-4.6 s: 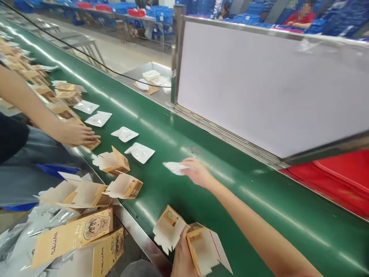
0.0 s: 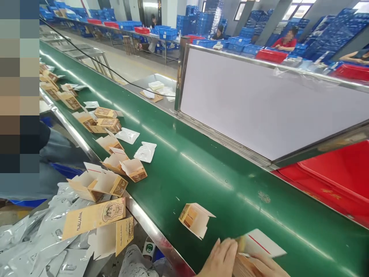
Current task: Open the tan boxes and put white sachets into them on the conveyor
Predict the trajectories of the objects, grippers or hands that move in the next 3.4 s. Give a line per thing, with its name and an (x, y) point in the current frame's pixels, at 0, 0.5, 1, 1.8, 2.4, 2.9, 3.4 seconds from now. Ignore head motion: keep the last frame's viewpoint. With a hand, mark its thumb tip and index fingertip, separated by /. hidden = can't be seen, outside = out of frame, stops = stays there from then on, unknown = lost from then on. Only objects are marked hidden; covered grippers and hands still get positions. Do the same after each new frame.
tan carton: (134, 169) (134, 169) (134, 169) (134, 169) (134, 169) (170, 198) (179, 197)
white sachet: (145, 152) (145, 152) (180, 145) (202, 217) hidden hidden hidden
white sachet: (127, 135) (127, 135) (127, 135) (127, 135) (127, 135) (145, 154) (197, 192)
right hand: (248, 272)/(235, 259) (186, 154)/(182, 151) (183, 150)/(180, 151) (220, 226)/(207, 221) unknown

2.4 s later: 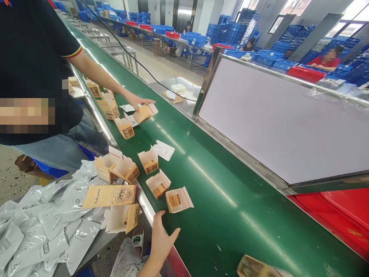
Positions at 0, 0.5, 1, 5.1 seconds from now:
tan carton: (179, 200) (188, 211) (198, 209) hidden
tan carton: (148, 161) (148, 161) (148, 161) (192, 196)
white sachet: (163, 150) (163, 148) (220, 192) hidden
white sachet: (127, 108) (127, 108) (127, 108) (181, 146)
left hand: (178, 229)/(168, 211) (186, 220)/(177, 201) (195, 220)/(189, 200) (187, 224)/(178, 204)

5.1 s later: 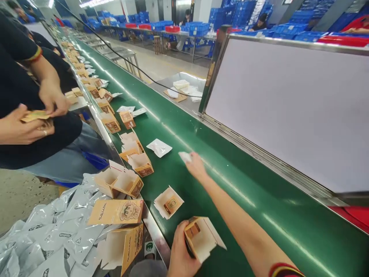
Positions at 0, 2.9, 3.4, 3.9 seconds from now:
left hand: (200, 252)/(187, 225) outside/(201, 267) unknown

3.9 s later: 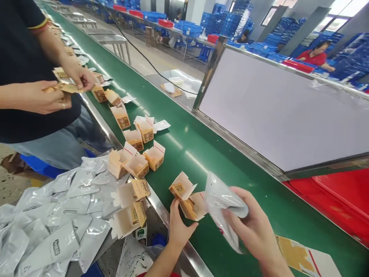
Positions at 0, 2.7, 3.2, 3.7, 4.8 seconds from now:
tan carton: (182, 186) (242, 183) (274, 224) (285, 222) hidden
tan carton: (155, 155) (155, 155) (155, 155) (155, 155) (271, 237)
white sachet: (161, 125) (231, 166) (235, 234) hidden hidden
white sachet: hidden (175, 140) (175, 140) (175, 140) (328, 265)
right hand: (219, 210)/(218, 196) (242, 163)/(237, 160) (233, 245)/(225, 217) (276, 226)/(275, 225) (322, 267)/(317, 265)

